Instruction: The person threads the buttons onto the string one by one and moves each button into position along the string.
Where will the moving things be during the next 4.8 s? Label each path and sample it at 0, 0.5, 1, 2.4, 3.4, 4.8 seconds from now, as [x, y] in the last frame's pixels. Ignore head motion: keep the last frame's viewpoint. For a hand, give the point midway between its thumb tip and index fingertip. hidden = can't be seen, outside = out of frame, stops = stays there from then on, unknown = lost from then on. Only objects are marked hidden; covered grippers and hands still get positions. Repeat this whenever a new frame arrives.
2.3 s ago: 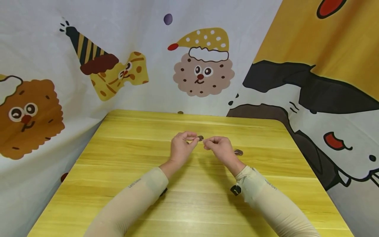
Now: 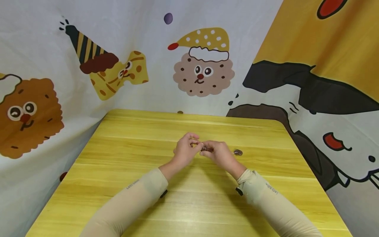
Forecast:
thin pale string: [201, 145] [203, 148] [212, 144] [201, 142] [204, 144] [203, 140]
gray-brown button: [204, 148] [206, 153] [227, 152] [237, 152] stops
gray-brown button: hidden hidden hidden hidden [186, 143] [198, 138]
left hand: [203, 141] [202, 139] [199, 136] [197, 137] [186, 140] [196, 137]
right hand: [201, 150] [203, 157] [227, 154] [202, 144] [206, 147] [204, 143]

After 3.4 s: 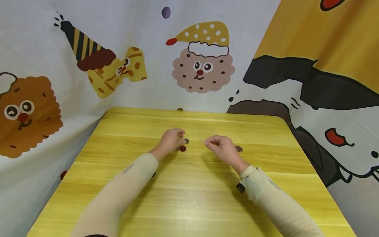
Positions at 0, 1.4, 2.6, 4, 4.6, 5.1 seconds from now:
gray-brown button: [186, 141] [198, 135] [202, 138] [202, 143] [210, 146] [226, 149]
left hand: [186, 137] [196, 135] [201, 137] [199, 139] [197, 137] [193, 133]
right hand: [206, 144] [204, 140] [204, 139] [200, 144] [209, 147] [226, 150]

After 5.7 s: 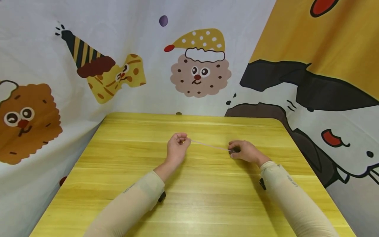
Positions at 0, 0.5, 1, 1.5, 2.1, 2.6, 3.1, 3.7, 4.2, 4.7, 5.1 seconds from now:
thin pale string: [210, 145] [211, 146] [210, 146] [192, 143] [194, 142] stops
left hand: [190, 139] [192, 140] [190, 139] [189, 140] [189, 139] [191, 139] [189, 139] [184, 146] [185, 152] stops
right hand: [230, 152] [231, 152] [228, 146] [193, 144] [196, 143] [195, 144] [195, 143] stops

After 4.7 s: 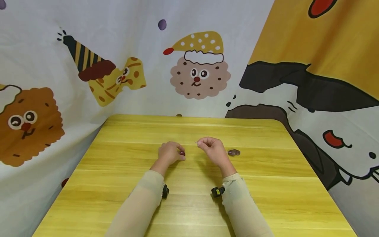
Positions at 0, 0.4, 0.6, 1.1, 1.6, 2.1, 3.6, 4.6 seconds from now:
dark red button: [182, 153] [183, 154] [184, 151] [189, 138] [192, 138] stops
left hand: [186, 155] [187, 156] [187, 150] [187, 137] [189, 138] [191, 139] [193, 140] [190, 138]

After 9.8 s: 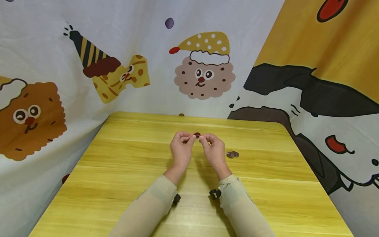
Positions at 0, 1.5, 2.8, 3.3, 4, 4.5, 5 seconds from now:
thin pale string: [200, 137] [197, 140] [209, 145] [209, 145] [194, 141] [195, 144] [195, 144]
dark red button: [197, 135] [197, 140] [227, 152] stops
left hand: [194, 135] [195, 135] [192, 137] [192, 137] [192, 135] [196, 141] [186, 140]
right hand: [202, 138] [198, 138] [226, 153] [228, 154] [195, 143] [196, 146] [199, 146]

